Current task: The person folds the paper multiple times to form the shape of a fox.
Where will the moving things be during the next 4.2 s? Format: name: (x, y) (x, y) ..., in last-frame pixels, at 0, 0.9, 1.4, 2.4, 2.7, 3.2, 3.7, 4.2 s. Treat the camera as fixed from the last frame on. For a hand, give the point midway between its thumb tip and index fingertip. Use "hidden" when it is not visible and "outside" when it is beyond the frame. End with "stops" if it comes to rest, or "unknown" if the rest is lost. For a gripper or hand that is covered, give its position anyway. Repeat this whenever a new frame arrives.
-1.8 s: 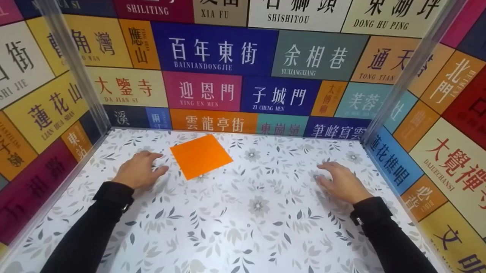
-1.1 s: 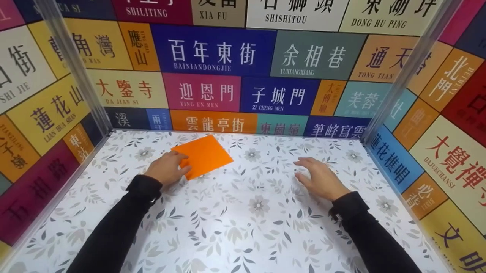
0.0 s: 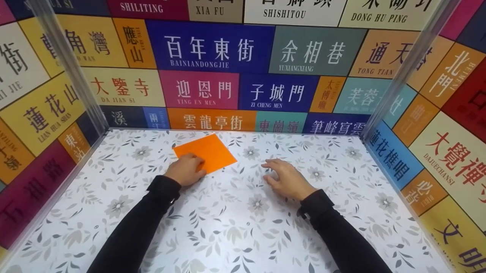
orange origami paper: (205, 155) (213, 164) (222, 175) (233, 193) (238, 198) (243, 205) stops
left hand: (209, 162) (218, 171) (229, 181) (244, 199) (249, 205) (254, 212) stops
right hand: (267, 168) (263, 172) (265, 175) (261, 188) (261, 192) (262, 199) stops

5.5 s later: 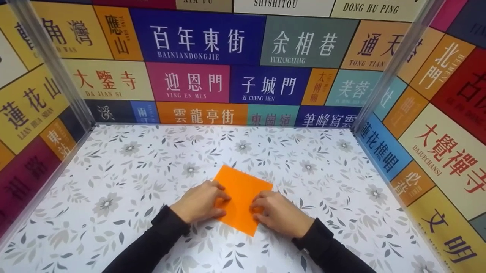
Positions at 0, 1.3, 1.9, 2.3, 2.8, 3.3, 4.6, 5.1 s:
left hand: (233, 202) (231, 193) (226, 166) (228, 164) (228, 164) (228, 164) (230, 162) (236, 172)

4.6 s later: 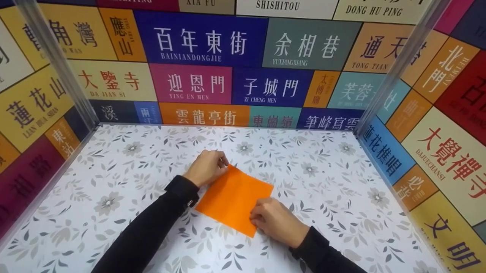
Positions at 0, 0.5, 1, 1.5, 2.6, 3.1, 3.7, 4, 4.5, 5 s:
orange origami paper: (237, 200) (237, 203) (241, 205) (244, 207) stops
left hand: (231, 164) (237, 173) (242, 186) (244, 197) (249, 209) (246, 213) (248, 219) (249, 220) (251, 222) (252, 224)

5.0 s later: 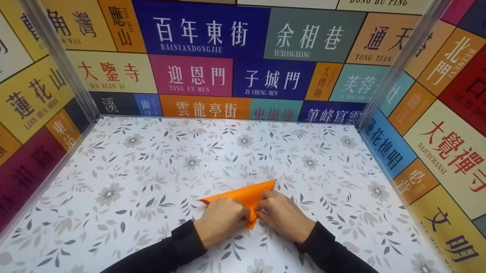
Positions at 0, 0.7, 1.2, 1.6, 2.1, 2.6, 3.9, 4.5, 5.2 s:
right hand: (261, 209) (260, 211) (260, 212) (260, 212) (260, 212) (260, 212) (253, 182) (245, 185) (246, 182)

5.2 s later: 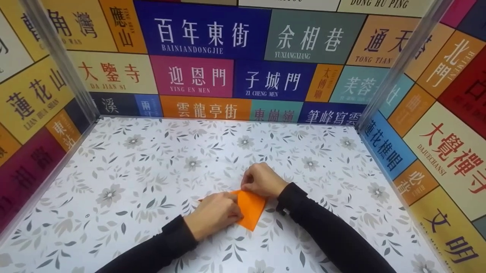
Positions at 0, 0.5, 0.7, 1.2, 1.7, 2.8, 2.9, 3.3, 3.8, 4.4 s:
right hand: (247, 184) (250, 182) (250, 182) (253, 182) (257, 180) (270, 179) (271, 178) (278, 177) (283, 175) (274, 176)

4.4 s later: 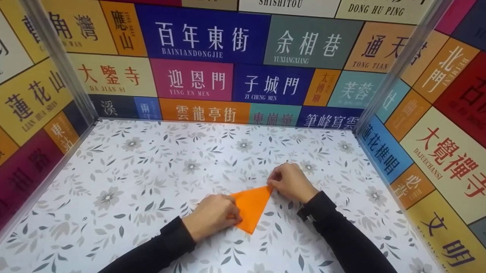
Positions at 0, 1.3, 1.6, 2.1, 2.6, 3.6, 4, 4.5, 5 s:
left hand: (247, 215) (246, 217) (246, 216) (246, 217) (245, 215) (243, 184) (248, 186) (247, 186) (240, 188)
right hand: (273, 179) (259, 202) (260, 203) (256, 208) stops

